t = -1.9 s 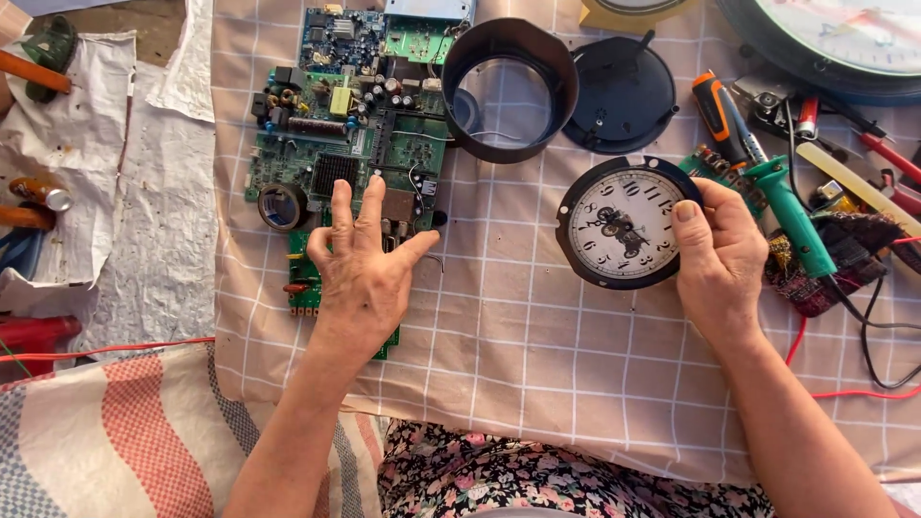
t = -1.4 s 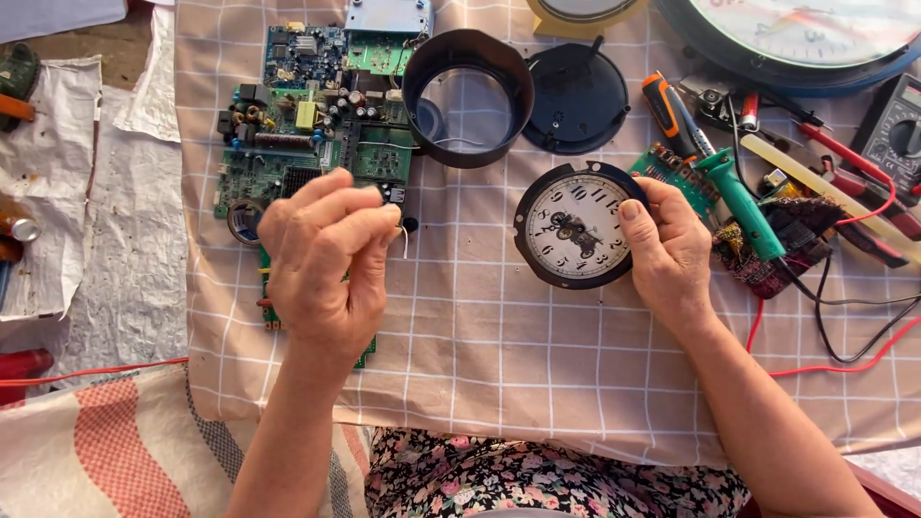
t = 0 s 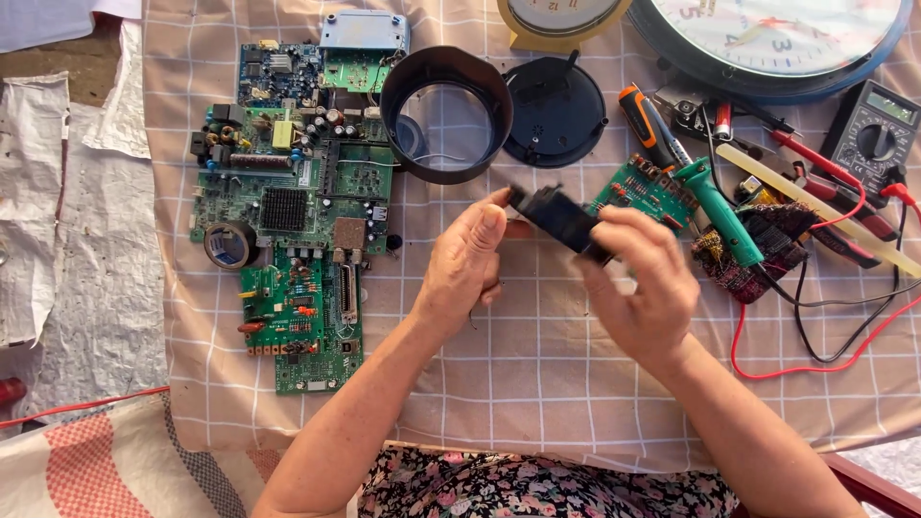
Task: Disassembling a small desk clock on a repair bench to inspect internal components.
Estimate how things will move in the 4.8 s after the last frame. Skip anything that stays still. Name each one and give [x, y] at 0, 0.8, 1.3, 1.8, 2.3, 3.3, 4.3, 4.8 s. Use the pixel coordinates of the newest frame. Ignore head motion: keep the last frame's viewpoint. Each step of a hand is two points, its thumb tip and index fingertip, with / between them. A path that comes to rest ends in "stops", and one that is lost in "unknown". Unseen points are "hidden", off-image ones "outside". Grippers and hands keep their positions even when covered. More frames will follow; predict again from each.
small round clock dial with black movement: [558, 223] [532, 241] [535, 243] [533, 247] [533, 247] [533, 247] [537, 252] [539, 252]
short thin white wire: [472, 319] [461, 305] [491, 296] [524, 286] [560, 275] [563, 295] [600, 260] [597, 263]
left hand: [495, 211]/[505, 197] [496, 208]/[504, 190] [504, 211]/[508, 192] [490, 229]/[505, 196] [553, 279]/[560, 254] [551, 265]/[551, 265] [532, 295]/[534, 212] [536, 293]/[544, 210]
right hand: [576, 258]/[596, 232] [542, 277]/[568, 231] [526, 287]/[565, 229] [578, 262]/[587, 239] [573, 276]/[573, 266] [563, 275]/[561, 257] [580, 279]/[587, 278] [581, 286]/[587, 294]

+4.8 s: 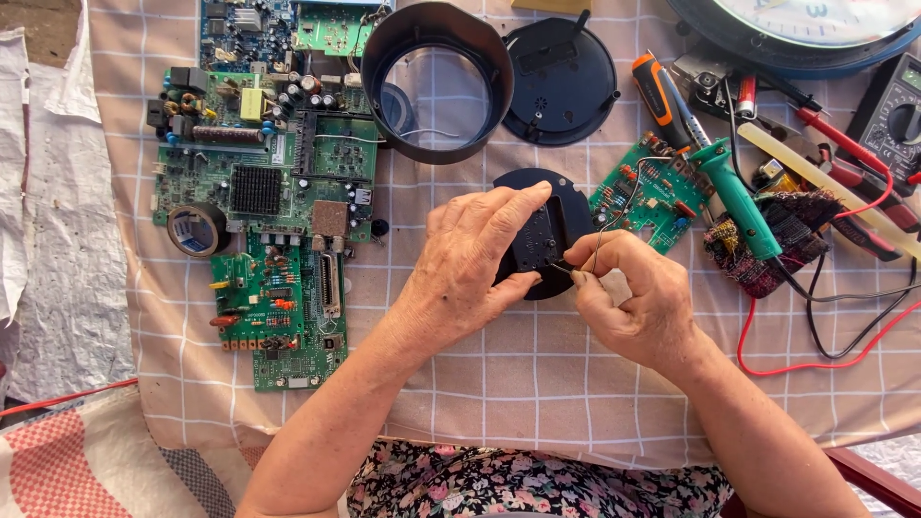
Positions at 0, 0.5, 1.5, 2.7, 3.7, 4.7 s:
short thin white wire: [599, 245] [596, 244] hidden [608, 341] [607, 329] [607, 313]
left hand: [532, 277]/[544, 188] [537, 279]/[557, 201] [539, 281]/[555, 195] [536, 279]/[543, 184] stops
right hand: [580, 270]/[587, 278] [580, 274]/[588, 284] [565, 278]/[566, 269] [560, 277]/[564, 282] [557, 273]/[556, 274] [556, 274]/[557, 265]

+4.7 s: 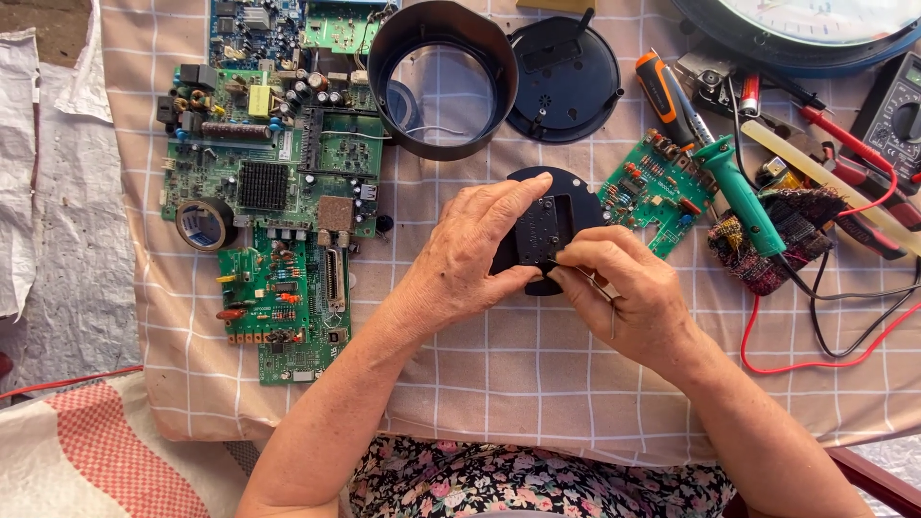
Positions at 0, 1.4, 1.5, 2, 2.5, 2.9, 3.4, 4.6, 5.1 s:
short thin white wire: [610, 307] [597, 309] [597, 309] [600, 291] [598, 277] stops
left hand: [538, 273]/[545, 177] [540, 276]/[548, 183] [539, 276]/[548, 182] [539, 274]/[547, 180] [498, 207]/[481, 167] [499, 210]/[479, 168] [489, 209]/[484, 178] stops
right hand: [559, 267]/[560, 258] [572, 266]/[572, 275] [573, 266]/[571, 275] [570, 267]/[569, 244] [611, 242]/[606, 216] [607, 241]/[610, 213] [626, 231]/[626, 206] [609, 245]/[612, 222] [623, 224]/[615, 212]

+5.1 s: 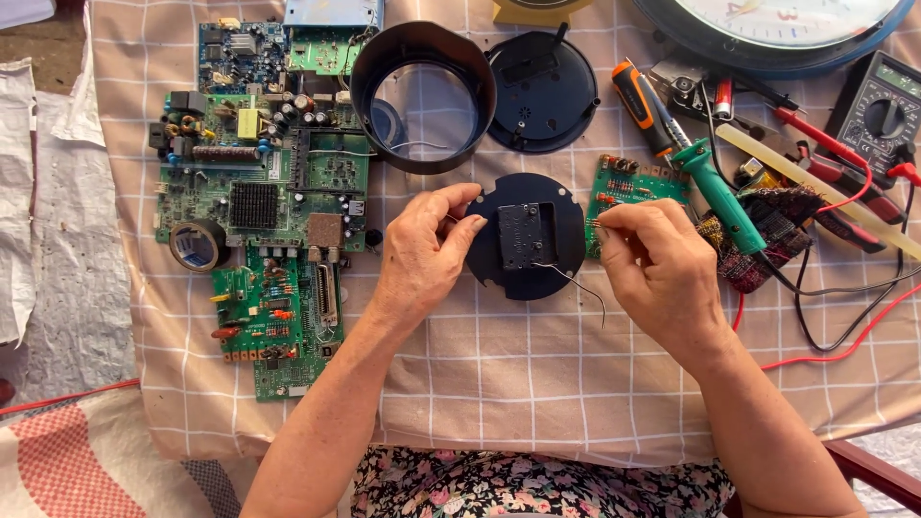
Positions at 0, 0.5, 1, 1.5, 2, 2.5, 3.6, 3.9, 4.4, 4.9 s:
short thin white wire: [578, 283] [579, 292] [545, 250] [542, 254] [587, 290] stops
left hand: [479, 217]/[474, 186] [483, 217]/[481, 188] [483, 219]/[481, 189] [483, 219]/[481, 188] [492, 220]/[487, 187] [500, 221]/[493, 189] [497, 211]/[491, 193] [501, 222]/[481, 180] [508, 238]/[487, 179] [507, 238]/[489, 180]
right hand: [608, 230]/[599, 219] [567, 262]/[554, 251] [547, 268]/[541, 264] [544, 265]/[541, 256] [539, 280]/[549, 215] [536, 284]/[552, 216] [615, 204]/[556, 237] [586, 232]/[561, 228] [570, 258]/[564, 237] [567, 258]/[566, 239]

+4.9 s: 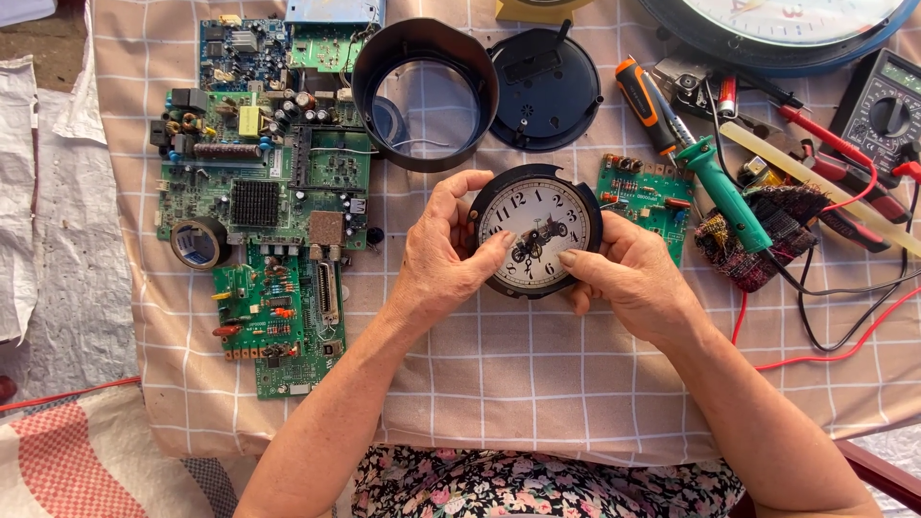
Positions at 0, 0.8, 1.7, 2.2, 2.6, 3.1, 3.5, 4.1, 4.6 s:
small round clock dial with black movement: [534, 230] [533, 235] [535, 234] [543, 229] [540, 226] [535, 238] [511, 238] [520, 242] [522, 242]
short thin white wire: [584, 292] [584, 292] [584, 292] [584, 292] [584, 292] [584, 292] [584, 292] [584, 321] [560, 273]
left hand: [505, 239]/[487, 180] [505, 242]/[490, 180] [511, 245]/[494, 178] [502, 223]/[489, 184] [514, 229]/[502, 199] [447, 189]/[503, 196] [468, 196]/[480, 164] [490, 210]/[497, 171] [492, 210]/[499, 173]
right hand: [565, 259]/[565, 240] [567, 263]/[562, 244] [561, 256]/[564, 237] [565, 254]/[570, 233] [564, 251]/[569, 233] [570, 249]/[577, 223] [571, 264]/[538, 227] [552, 271]/[559, 262] [559, 274]/[555, 265]

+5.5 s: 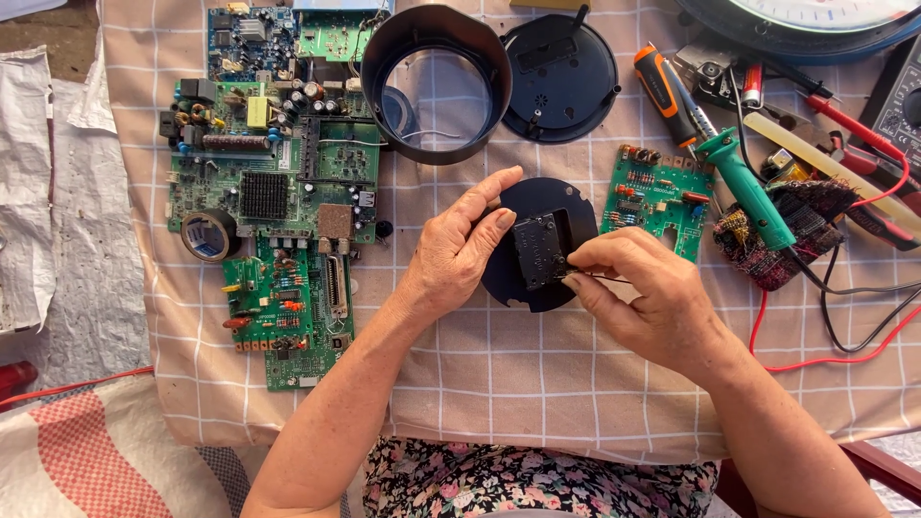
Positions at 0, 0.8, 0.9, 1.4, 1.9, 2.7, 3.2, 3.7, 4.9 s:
short thin white wire: [587, 276] [597, 290] [604, 293] [607, 295] [583, 293] stops
left hand: [507, 212]/[515, 172] [507, 214]/[515, 173] [508, 214]/[516, 172] [511, 216]/[520, 174] [519, 221]/[530, 180] [530, 235]/[531, 196] [523, 229]/[522, 191] [512, 218]/[515, 182] [491, 206]/[516, 184]
right hand: [576, 272]/[572, 260] [573, 278]/[571, 272] [574, 280]/[573, 274] [574, 280]/[572, 275] [540, 301]/[547, 229] [542, 294]/[559, 223] [542, 290]/[563, 216] [602, 232]/[610, 199] [614, 257]/[613, 228]

